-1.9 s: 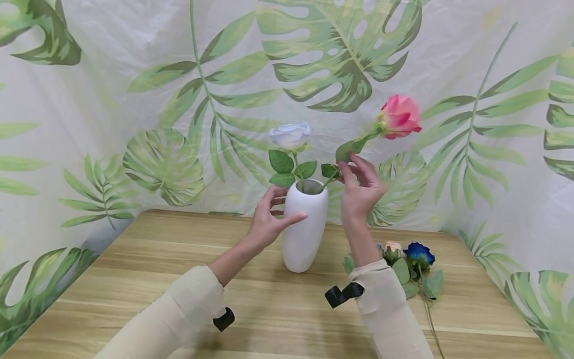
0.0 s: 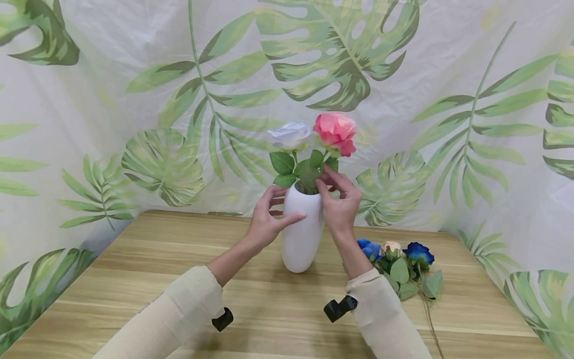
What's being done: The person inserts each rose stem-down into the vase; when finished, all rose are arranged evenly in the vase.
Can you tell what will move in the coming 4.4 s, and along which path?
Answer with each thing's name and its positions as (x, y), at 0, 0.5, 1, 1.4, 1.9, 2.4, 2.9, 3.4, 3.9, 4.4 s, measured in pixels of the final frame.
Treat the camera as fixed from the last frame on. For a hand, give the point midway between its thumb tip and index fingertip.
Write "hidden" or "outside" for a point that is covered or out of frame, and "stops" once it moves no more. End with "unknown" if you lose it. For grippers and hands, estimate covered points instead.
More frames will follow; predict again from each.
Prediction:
pink rose: (335, 134) (320, 142) stops
right hand: (309, 172) (308, 175) (313, 180) (322, 195) (338, 220) (349, 251) (355, 270) (349, 272) (348, 274) (347, 278)

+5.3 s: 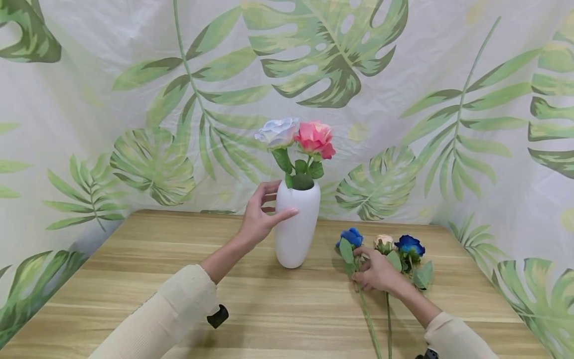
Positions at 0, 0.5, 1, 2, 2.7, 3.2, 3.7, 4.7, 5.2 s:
bright blue rose: (351, 238) (337, 236) (332, 235) (352, 204) (377, 183) (378, 177) (415, 169) (455, 151) (461, 148)
right hand: (339, 264) (337, 258) (337, 255) (354, 229) (367, 215) (372, 205) (395, 191) (411, 169) (410, 163)

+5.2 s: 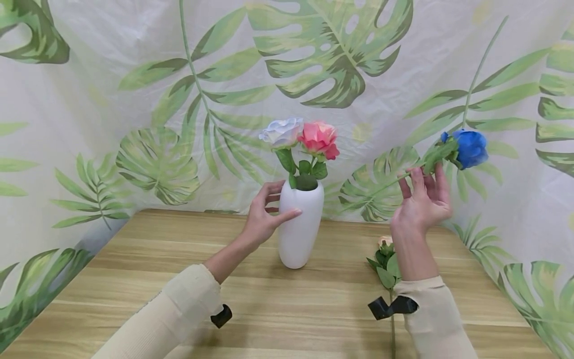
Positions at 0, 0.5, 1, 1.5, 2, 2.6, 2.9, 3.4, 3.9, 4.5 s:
bright blue rose: (466, 149) (459, 140) (459, 133) (452, 136) (429, 131) (389, 130) (371, 130) (351, 131) (339, 130) (341, 139)
right hand: (415, 163) (404, 156) (396, 149) (389, 149) (366, 151) (334, 158) (323, 165) (316, 171) (312, 167) (310, 171)

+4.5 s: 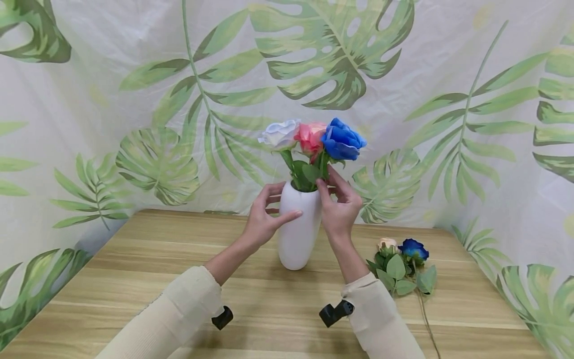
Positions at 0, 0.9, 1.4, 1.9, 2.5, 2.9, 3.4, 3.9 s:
bright blue rose: (342, 141) (327, 147) (328, 156) (322, 176) stops
right hand: (311, 172) (302, 181) (303, 188) (323, 201) (359, 226) (376, 248) (376, 263) (368, 263)

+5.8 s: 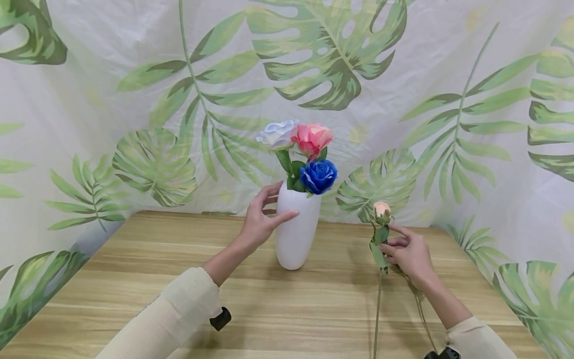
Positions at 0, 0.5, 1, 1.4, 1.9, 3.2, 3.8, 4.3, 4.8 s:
peach rose: (382, 212) (394, 192) (428, 168) (455, 158) (474, 156) (510, 144) (506, 131) (469, 119) (425, 109)
right hand: (372, 234) (380, 216) (402, 196) (413, 181) (422, 173) (437, 160) (429, 153) (404, 148) (374, 140)

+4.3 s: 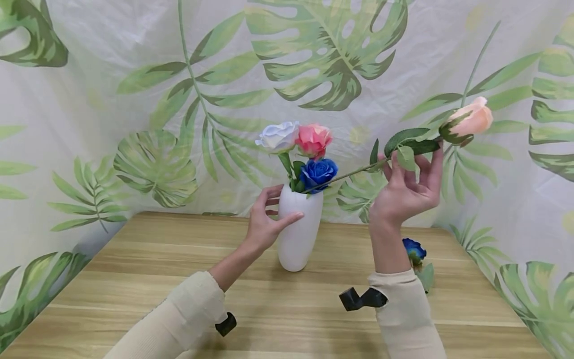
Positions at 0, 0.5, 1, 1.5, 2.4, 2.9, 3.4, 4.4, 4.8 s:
peach rose: (470, 120) (426, 109) (396, 110) (373, 121) (340, 131) (332, 124) (321, 131) (302, 138) (304, 140)
right hand: (405, 149) (375, 141) (351, 144) (337, 156) (311, 166) (307, 161) (302, 164) stops

